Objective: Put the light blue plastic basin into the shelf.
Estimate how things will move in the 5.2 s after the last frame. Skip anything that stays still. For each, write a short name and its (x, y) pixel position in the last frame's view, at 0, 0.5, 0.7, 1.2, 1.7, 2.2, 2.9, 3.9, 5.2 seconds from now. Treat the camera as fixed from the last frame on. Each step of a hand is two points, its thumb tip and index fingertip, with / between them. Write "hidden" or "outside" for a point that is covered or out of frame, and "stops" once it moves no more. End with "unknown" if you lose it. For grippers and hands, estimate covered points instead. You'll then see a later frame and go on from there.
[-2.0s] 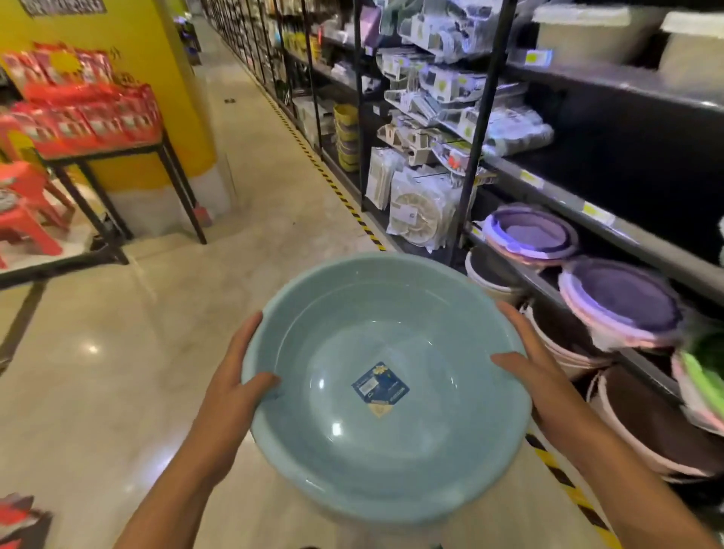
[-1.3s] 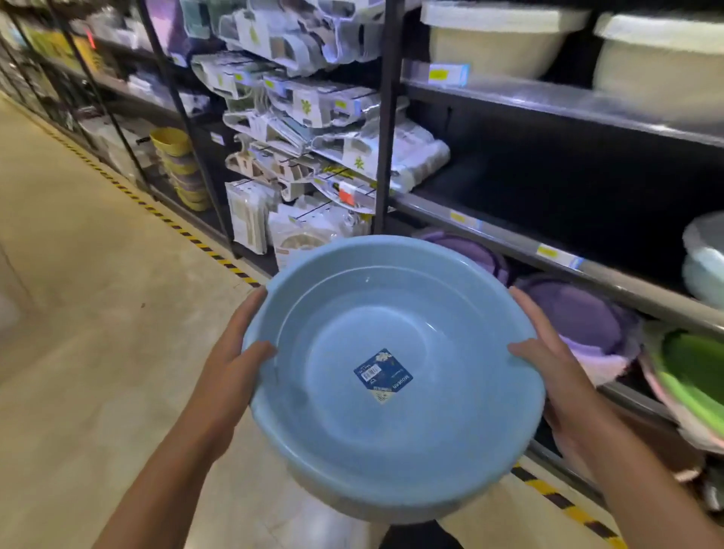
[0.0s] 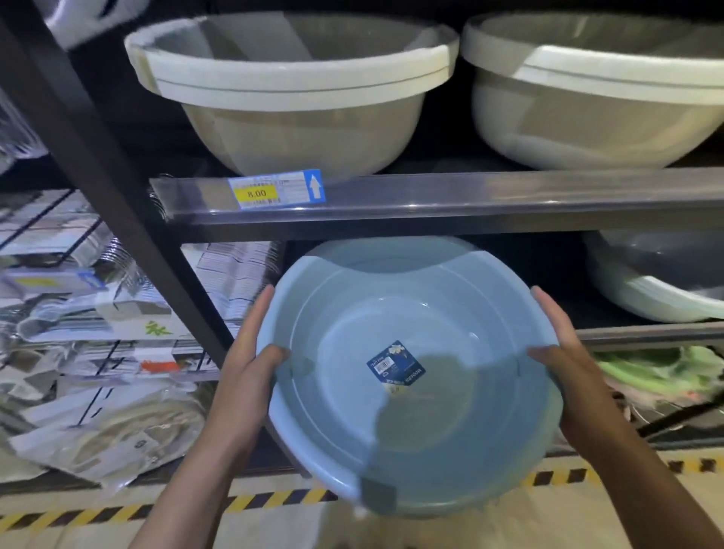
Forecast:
stack of plastic basins, light blue on top: (407, 374) (393, 331) (387, 324) (385, 322) (381, 321) (382, 325) (383, 324) (378, 293) (376, 283)
left hand: (284, 354)/(273, 283) (281, 305)/(271, 251) (280, 300)/(269, 250) (280, 302)/(266, 269) (294, 323)/(266, 291) (305, 336)/(259, 302) (319, 358)/(269, 320) (338, 283)/(293, 262) (381, 312)/(328, 287)
right hand: (527, 353)/(534, 290) (490, 295)/(484, 253) (484, 281)/(473, 260) (483, 272)/(480, 255) (485, 278)/(479, 255) (473, 315)/(502, 277) (469, 344)/(500, 295) (448, 273)/(475, 250) (380, 323)/(438, 288)

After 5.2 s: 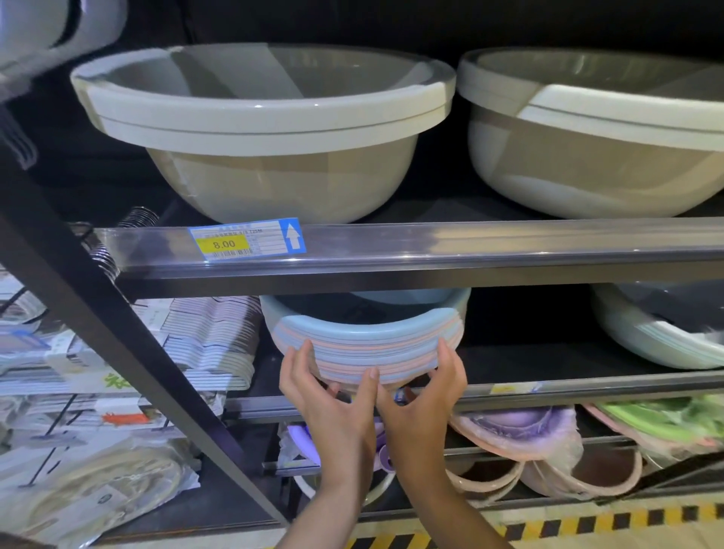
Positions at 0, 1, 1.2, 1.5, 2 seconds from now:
left hand: (372, 369)/(310, 340) (360, 360)/(313, 343) (365, 349)/(318, 332) (366, 348)/(320, 332) (355, 353)/(318, 333)
right hand: (370, 380)/(435, 339) (381, 356)/(434, 324) (385, 341)/(432, 318) (387, 339)/(430, 320) (386, 355)/(420, 330)

